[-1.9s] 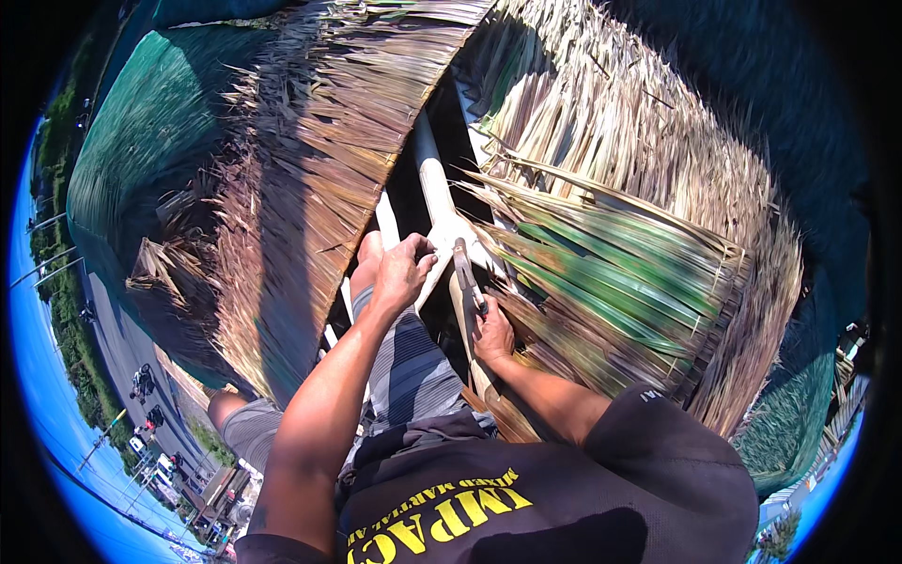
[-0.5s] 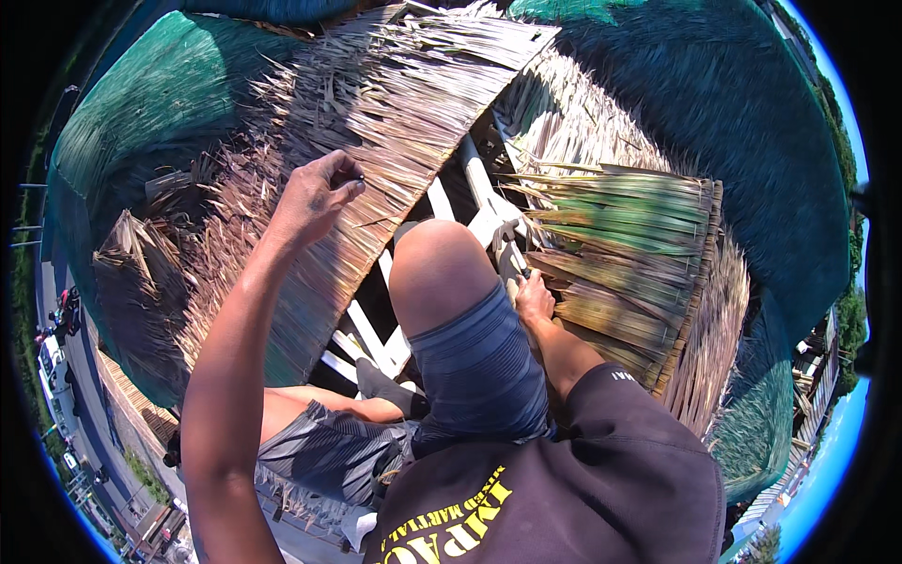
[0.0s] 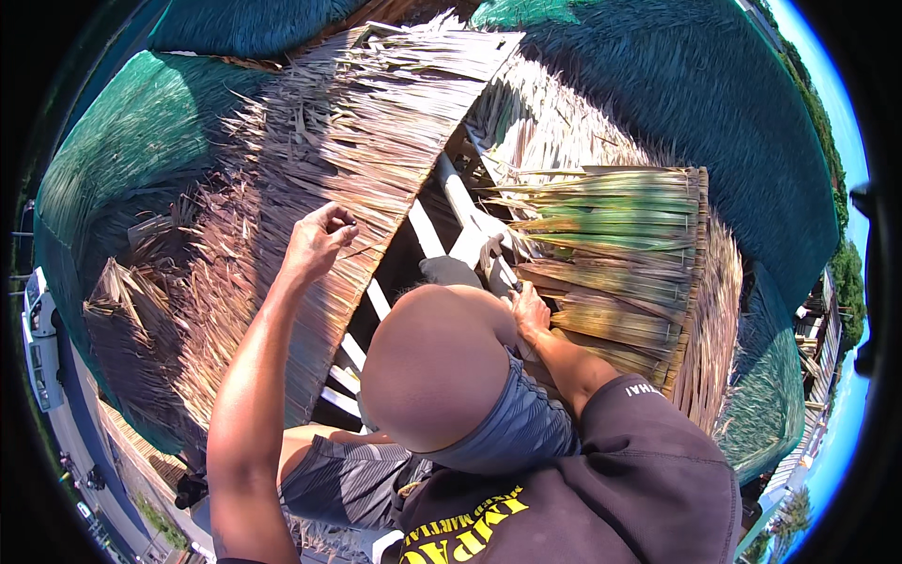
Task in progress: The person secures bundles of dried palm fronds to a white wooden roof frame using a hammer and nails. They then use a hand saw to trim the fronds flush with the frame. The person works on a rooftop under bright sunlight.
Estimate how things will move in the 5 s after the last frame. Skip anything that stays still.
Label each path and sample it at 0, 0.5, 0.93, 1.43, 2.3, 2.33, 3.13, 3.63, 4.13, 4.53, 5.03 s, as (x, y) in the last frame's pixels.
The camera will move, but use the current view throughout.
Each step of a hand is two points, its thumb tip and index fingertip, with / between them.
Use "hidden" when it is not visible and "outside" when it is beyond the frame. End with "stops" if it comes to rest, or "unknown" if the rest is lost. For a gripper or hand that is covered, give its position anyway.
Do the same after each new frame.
claw hammer with pink and black handle: (507, 276) (490, 227) (254, 133) (168, 275) outside outside outside (167, 442) (192, 306) (147, 322) (97, 235)
long palm frond thatch panel: hidden hidden hidden outside outside outside outside (262, 543) (164, 416) (182, 407) (200, 335)
left hand: (355, 229)/(349, 226) (286, 238)/(283, 236) (226, 194)/(224, 192) (194, 302)/(186, 306) (483, 556)/outside (491, 555)/outside outside (212, 511)/(185, 482) (138, 432)/(117, 414) (257, 339)/(233, 366) (316, 242)/(269, 264)
right hand: (512, 290)/(524, 289) (500, 246)/(508, 236) (278, 158)/(290, 150) (192, 296)/(203, 292) (370, 547)/(354, 539) (372, 548)/(356, 540) (331, 547)/(319, 548) (167, 415)/(154, 414) (221, 301)/(216, 282) (171, 347)/(181, 327) (100, 273)/(111, 273)

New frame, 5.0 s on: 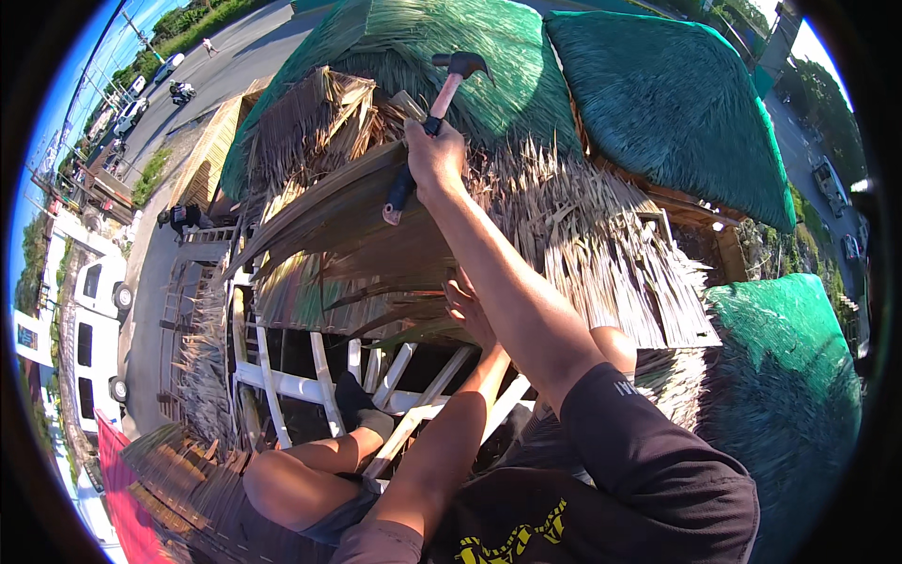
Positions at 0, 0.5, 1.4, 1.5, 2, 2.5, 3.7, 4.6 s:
claw hammer with pink and black handle: (438, 110) (588, 91) (449, 176) (456, 162) (490, 157) (520, 347) (327, 333) (279, 321)
long palm frond thatch panel: (388, 233) (445, 97) (384, 220) (384, 217) (402, 213) (455, 316) (393, 307) (395, 292)
left hand: (493, 298)/(463, 270) (337, 214)/(346, 182) (287, 314)/(296, 292) (288, 301)/(297, 278) (295, 301)/(302, 275) (349, 354)/(366, 339) (288, 341)/(285, 339) (263, 335)/(263, 335)
right hand: (409, 123)/(413, 136) (551, 78)/(539, 90) (433, 190)/(441, 199) (438, 173)/(447, 183) (463, 172)/(470, 180) (504, 351)/(509, 356) (327, 345)/(336, 344) (282, 334)/(287, 327)

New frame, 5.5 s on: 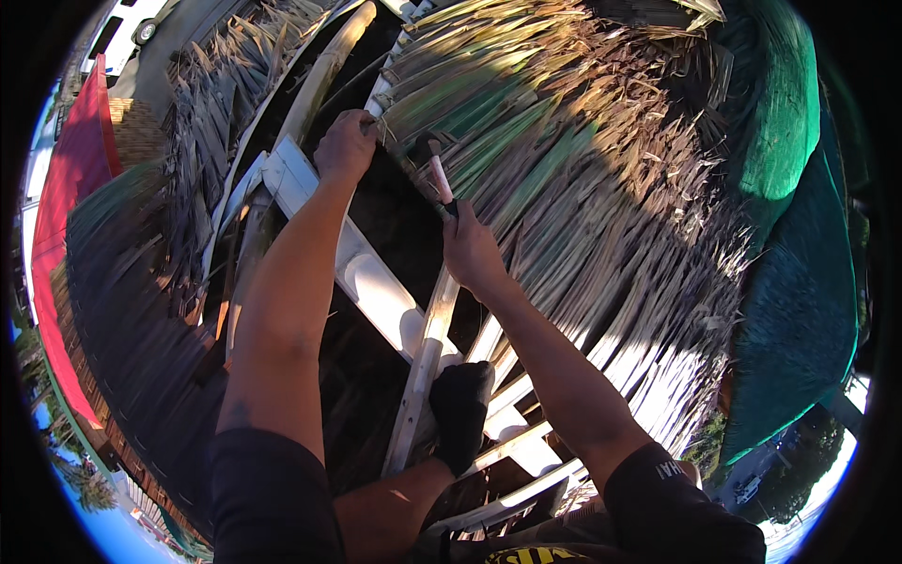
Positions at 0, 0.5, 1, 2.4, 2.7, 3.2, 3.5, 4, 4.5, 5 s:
claw hammer with pink and black handle: (443, 186) (446, 126) (417, 114) hidden outside outside outside hidden (708, 406) (578, 300)
left hand: (376, 129)/(366, 118) (383, 137)/(356, 99) (399, 152)/(346, 119) (231, 552)/(211, 515) outside outside/(386, 561) outside unknown
right hand: (448, 219)/(457, 210) (432, 169)/(439, 161) (417, 154)/(430, 147) unknown

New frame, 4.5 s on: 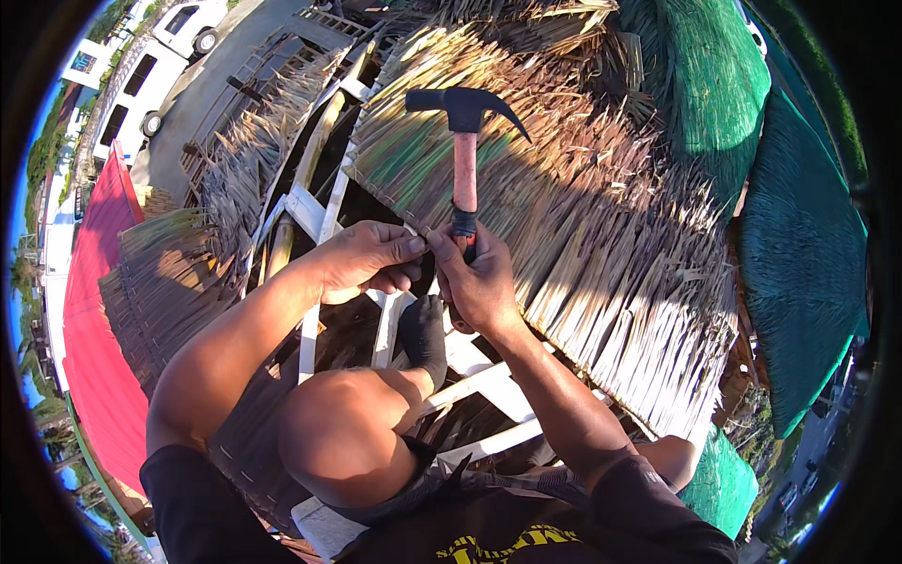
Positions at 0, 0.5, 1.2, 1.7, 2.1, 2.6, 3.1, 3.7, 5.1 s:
claw hammer with pink and black handle: (465, 188) (480, 235) (455, 251) (443, 232) (484, 219) (435, 241) (466, 232) (521, 274) (507, 295)
left hand: (418, 240)/(419, 259) (441, 271)/(435, 272) (410, 220)/(408, 216) (410, 223)/(406, 215) (398, 204)/(391, 204) (397, 205)/(391, 203) (386, 220)/(384, 218) (501, 304)/(501, 302) (472, 279)/(471, 270)
right hand: (433, 238)/(440, 250) (456, 255)/(460, 269) (453, 279)/(465, 282) (442, 260)/(454, 263) (458, 249)/(468, 250) (443, 251)/(452, 253) (447, 256)/(457, 256) (502, 298)/(508, 310) (506, 321)/(516, 327)

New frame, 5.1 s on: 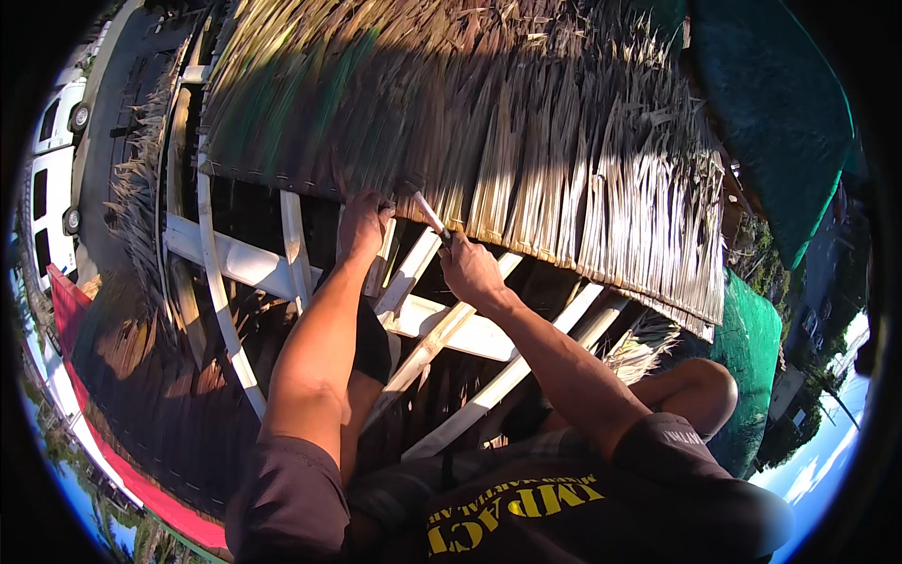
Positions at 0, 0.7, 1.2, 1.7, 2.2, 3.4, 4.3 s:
claw hammer with pink and black handle: (433, 219) (473, 212) (469, 220) (439, 166) (514, 162) (547, 282) (553, 253)
left hand: (388, 212)/(383, 202) (421, 215)/(423, 216) (421, 219)/(421, 221) (414, 228)/(415, 228) (538, 224)/(523, 205) (497, 255)/(493, 250) (462, 237)/(455, 235)
right hand: (444, 252)/(460, 253) (478, 245)/(492, 239) (458, 223)/(466, 218) (457, 214)/(466, 207) (525, 204)/(536, 203) (552, 306)/(562, 305) (566, 293)/(575, 290)

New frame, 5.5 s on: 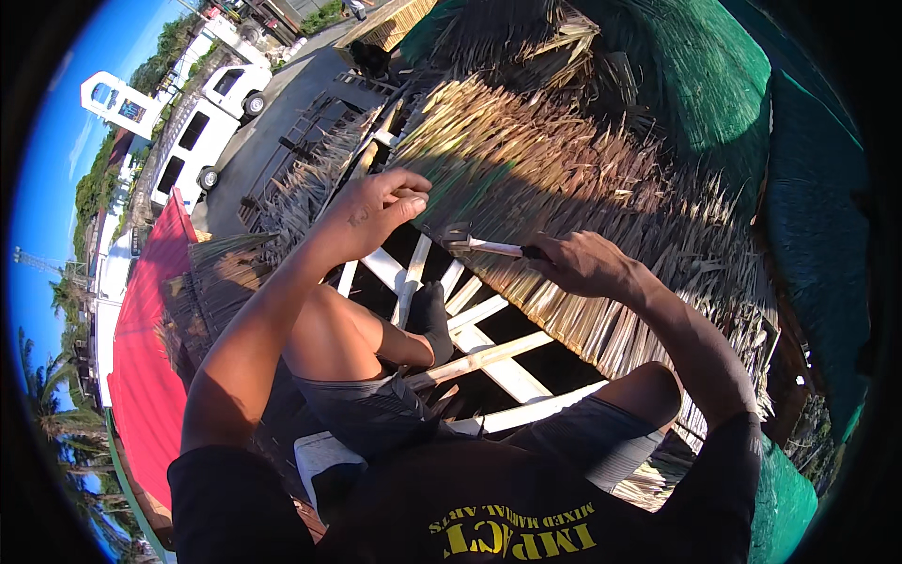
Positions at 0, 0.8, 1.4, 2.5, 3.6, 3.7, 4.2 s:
claw hammer with pink and black handle: (503, 250) (301, 383) (657, 299) (645, 399) (618, 410) (626, 407) (651, 394)
left hand: (421, 211)/(423, 198) (352, 469)/(355, 455) (547, 295)/(553, 292) (599, 379)/(602, 377) (575, 360)/(567, 366) stops
right hand: (537, 269)/(540, 254) (340, 428)/(322, 389) (649, 336)/(657, 336) (625, 400)/(629, 407) (607, 432)/(613, 432) (616, 431)/(621, 432) (634, 416)/(645, 413)

